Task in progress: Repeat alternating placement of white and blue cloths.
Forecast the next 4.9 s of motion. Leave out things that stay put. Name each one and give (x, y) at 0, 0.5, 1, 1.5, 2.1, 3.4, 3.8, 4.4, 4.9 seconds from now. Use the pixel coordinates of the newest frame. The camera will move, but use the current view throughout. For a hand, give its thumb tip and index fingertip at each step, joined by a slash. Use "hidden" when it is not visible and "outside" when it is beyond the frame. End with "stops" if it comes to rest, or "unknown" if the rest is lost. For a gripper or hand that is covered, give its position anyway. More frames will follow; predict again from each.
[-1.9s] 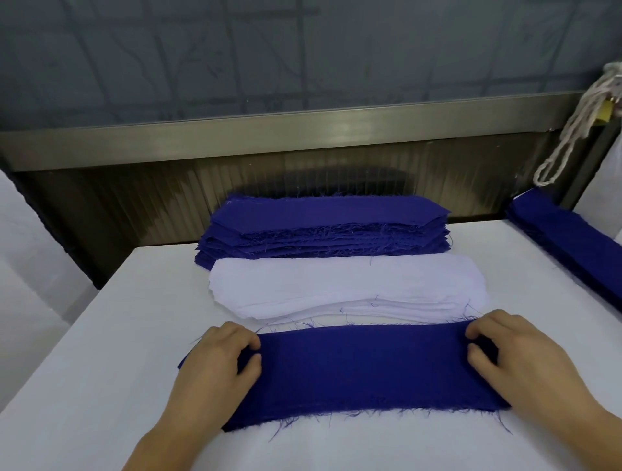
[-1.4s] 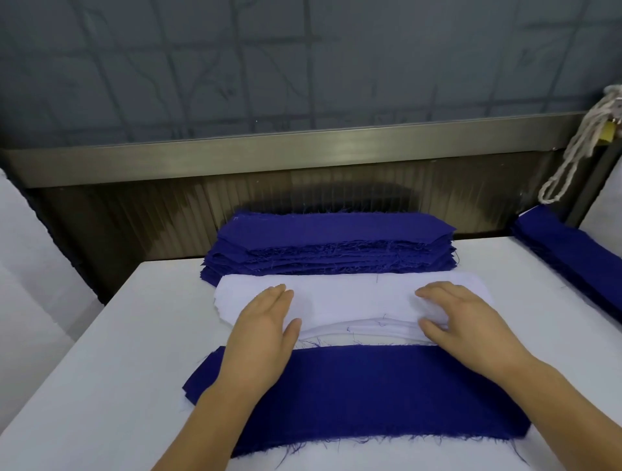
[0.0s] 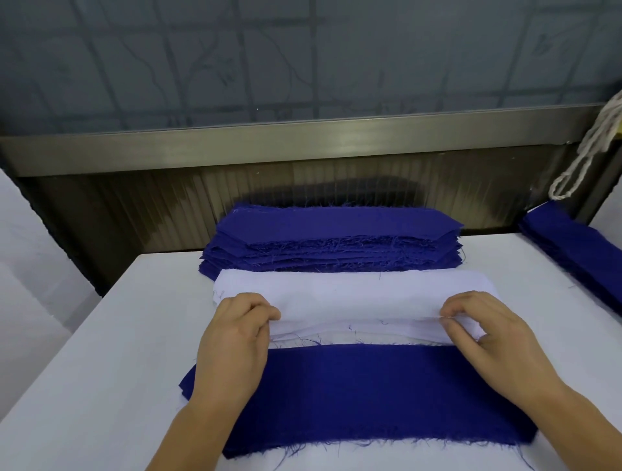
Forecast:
white cloth strip: (355, 295) (367, 368) (372, 349) (369, 385) (372, 345) (369, 383) stops
left hand: (260, 326)/(275, 319) (238, 338)/(266, 327) (213, 314)/(233, 314) (258, 352)/(260, 356) (243, 361)/(249, 360) (242, 404)/(251, 406) (262, 393)/(255, 407) (264, 382)/(269, 389) (300, 314)/(287, 279)
right hand: (447, 326)/(441, 325) (453, 340)/(449, 338) (475, 331)/(468, 330) (460, 358)/(454, 363) (509, 363)/(488, 355) (514, 400)/(506, 393) (516, 394)/(512, 403) (483, 395)/(474, 392) (429, 323)/(417, 296)

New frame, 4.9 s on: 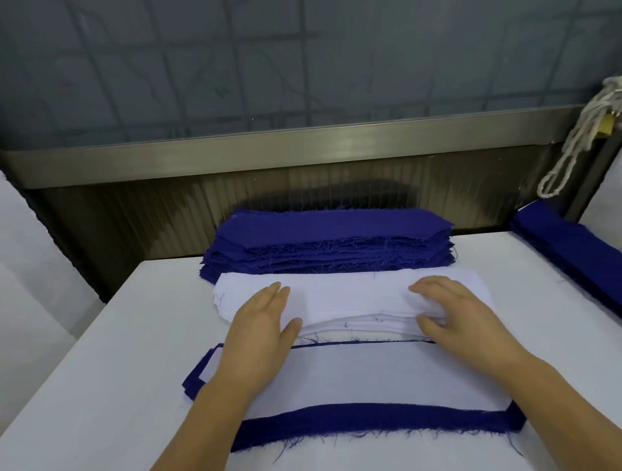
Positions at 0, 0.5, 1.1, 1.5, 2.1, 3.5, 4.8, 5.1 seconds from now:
white cloth strip: (353, 295) (353, 294) (352, 295) (353, 296) (353, 295) (365, 345) (364, 373) (361, 373)
left hand: (296, 314)/(284, 280) (280, 329)/(286, 315) (281, 332)/(283, 330) (289, 329)/(293, 324) (257, 316)/(270, 307) (254, 380)/(267, 379) (291, 385)/(296, 357) (268, 336)/(254, 307)
right hand: (422, 319)/(410, 293) (435, 316)/(430, 309) (434, 312)/(426, 311) (435, 312)/(425, 311) (452, 289)/(442, 287) (486, 356)/(473, 358) (462, 372)/(446, 381) (446, 379)/(436, 383)

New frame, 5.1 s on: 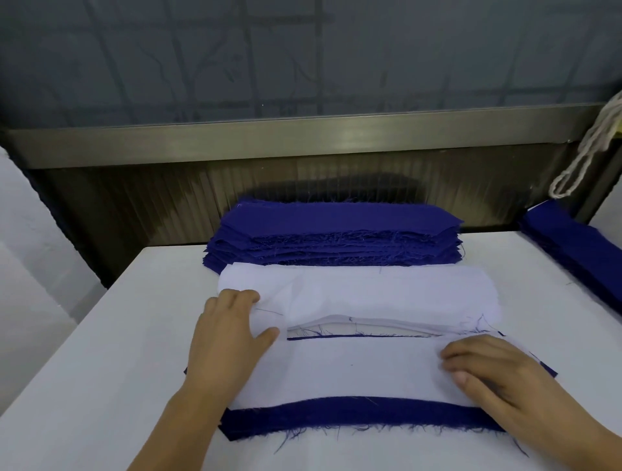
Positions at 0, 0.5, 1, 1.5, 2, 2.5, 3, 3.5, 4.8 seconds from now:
blue cloth strip: (340, 218) (340, 218) (340, 218) (340, 218) (340, 218) (342, 217) (347, 218) (365, 304) (366, 362)
left hand: (272, 326)/(259, 296) (251, 283)/(252, 301) (260, 280)/(265, 273) (306, 308)/(299, 294) (285, 252)/(290, 231) (274, 237)/(282, 238) (285, 235)/(289, 227) (263, 291)/(279, 294) (252, 389)/(263, 389)
right hand: (452, 376)/(441, 379) (446, 381)/(439, 379) (446, 381)/(438, 378) (443, 371)/(437, 372) (417, 236)/(411, 214) (411, 232)/(408, 229) (415, 233)/(405, 232) (464, 281)/(445, 282) (491, 392)/(472, 386)

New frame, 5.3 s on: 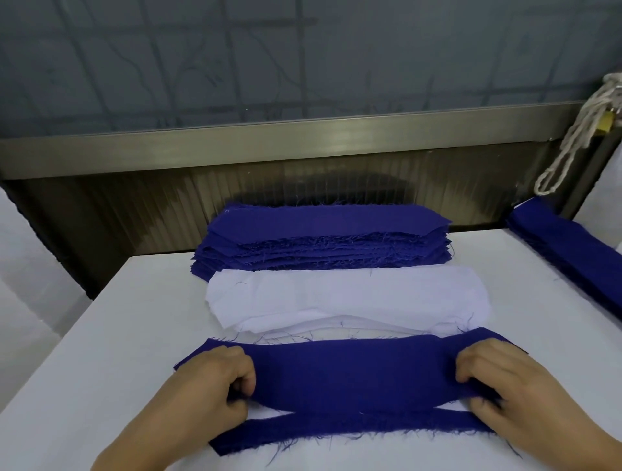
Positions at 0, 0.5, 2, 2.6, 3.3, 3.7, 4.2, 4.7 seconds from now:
white cloth strip: (348, 294) (348, 294) (346, 291) (349, 292) (364, 354) (361, 361) (359, 366) (359, 366)
blue cloth strip: (354, 376) (354, 376) (351, 408) stops
left hand: (236, 402)/(241, 399) (263, 394)/(252, 390) (269, 311)/(255, 287) (283, 331)/(283, 306) (271, 339)/(275, 341) (236, 345)/(256, 338) (232, 349)/(258, 342) (222, 341)/(241, 338)
right hand: (479, 390)/(465, 387) (460, 382)/(453, 389) (425, 322)/(414, 313) (431, 318)/(422, 311) (453, 325)/(455, 334) (441, 325)/(440, 330) (443, 349)/(433, 345) (444, 345)/(436, 344)

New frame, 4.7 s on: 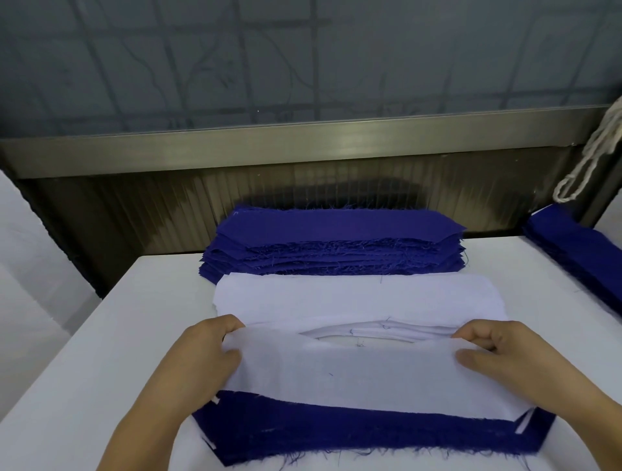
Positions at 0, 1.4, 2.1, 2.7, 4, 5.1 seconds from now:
white cloth strip: (369, 378) (364, 403) (366, 409) (364, 410) (369, 406) (368, 405)
left hand: (229, 346)/(249, 344) (216, 405)/(242, 396) (215, 405)/(242, 404) (202, 397)/(236, 402) (273, 395)/(286, 365) (261, 374)/(256, 377)
right hand: (458, 358)/(451, 358) (507, 414)/(494, 401) (513, 425)/(504, 400) (510, 420)/(507, 403) (467, 414)/(452, 383) (484, 381)/(470, 360)

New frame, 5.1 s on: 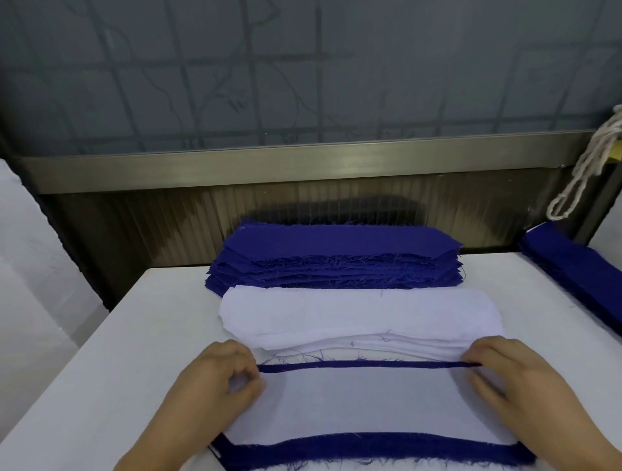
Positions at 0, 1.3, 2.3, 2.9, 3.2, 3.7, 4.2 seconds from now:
white cloth strip: (361, 311) (361, 310) (375, 398) (371, 317) (367, 392) (366, 395) (367, 398)
left hand: (266, 384)/(261, 387) (280, 346)/(292, 335) (267, 359)/(273, 365) (250, 318)/(255, 317) (257, 406)/(264, 405) (257, 413)/(265, 416) (257, 415)/(284, 407)
right hand: (482, 394)/(468, 373) (439, 339)/(430, 337) (462, 374)/(474, 383) (481, 307)/(479, 315) (479, 383)/(464, 394) (497, 414)/(479, 406) (497, 419)/(485, 409)

